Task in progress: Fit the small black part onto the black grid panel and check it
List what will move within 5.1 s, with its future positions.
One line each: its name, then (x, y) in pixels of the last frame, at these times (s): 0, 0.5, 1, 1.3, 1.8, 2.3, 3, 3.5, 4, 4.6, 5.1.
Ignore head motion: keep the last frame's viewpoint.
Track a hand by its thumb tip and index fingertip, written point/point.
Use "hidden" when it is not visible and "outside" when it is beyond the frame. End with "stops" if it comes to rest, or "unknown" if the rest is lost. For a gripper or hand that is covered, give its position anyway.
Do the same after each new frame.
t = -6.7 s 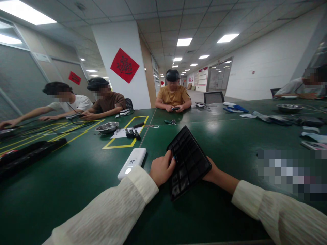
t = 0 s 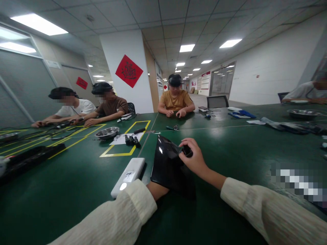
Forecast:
glossy black panel with grid underside: (172, 167) (175, 172) (177, 171) (179, 171) (177, 169) (176, 174) stops
small black bracket part: (186, 150) (187, 152) (189, 151) (191, 151) (185, 149) (177, 154) stops
right hand: (183, 153)/(181, 148) (184, 155)/(183, 151) (186, 153)/(186, 150) (187, 152)/(188, 149) (182, 151)/(183, 148) (176, 157)/(175, 154) (175, 158)/(171, 153) stops

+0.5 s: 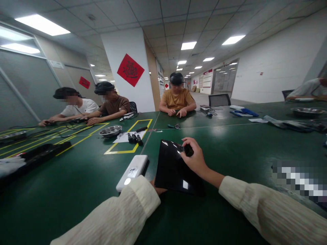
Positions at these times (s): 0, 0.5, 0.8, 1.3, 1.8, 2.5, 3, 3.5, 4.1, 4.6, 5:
small black bracket part: (188, 150) (190, 148) (192, 148) (186, 146) (179, 152) stops
right hand: (185, 152)/(184, 148) (187, 151)/(187, 147) (188, 150)/(189, 147) (183, 149)/(184, 146) (178, 154)/(176, 151) (177, 156)/(173, 151) stops

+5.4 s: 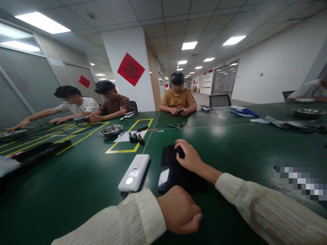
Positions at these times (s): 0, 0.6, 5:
small black bracket part: (180, 152) hidden (174, 153)
left hand: (197, 221)/(188, 220) (198, 221)/(189, 219) (198, 229)/(188, 222)
right hand: (179, 155)/(175, 150) (177, 158)/(178, 144) (183, 164)/(174, 161)

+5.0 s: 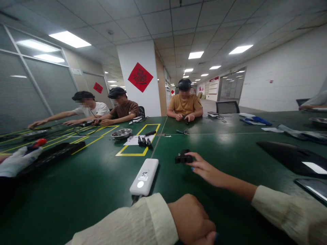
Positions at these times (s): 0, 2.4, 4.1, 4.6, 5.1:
glossy black panel with grid underside: (299, 157) hidden (201, 177) stops
small black bracket part: (184, 158) (164, 181) stops

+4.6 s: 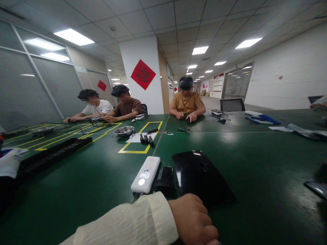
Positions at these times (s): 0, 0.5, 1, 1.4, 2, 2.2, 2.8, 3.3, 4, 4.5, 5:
small black bracket part: (165, 180) (165, 180) (165, 180) (165, 180) (170, 168) (177, 166) (200, 146) (203, 153) (199, 160) stops
left hand: outside/(203, 235) outside/(203, 233) outside/(205, 236) outside/(207, 244) outside/(206, 240) outside/(205, 236) (220, 244)/(205, 237) stops

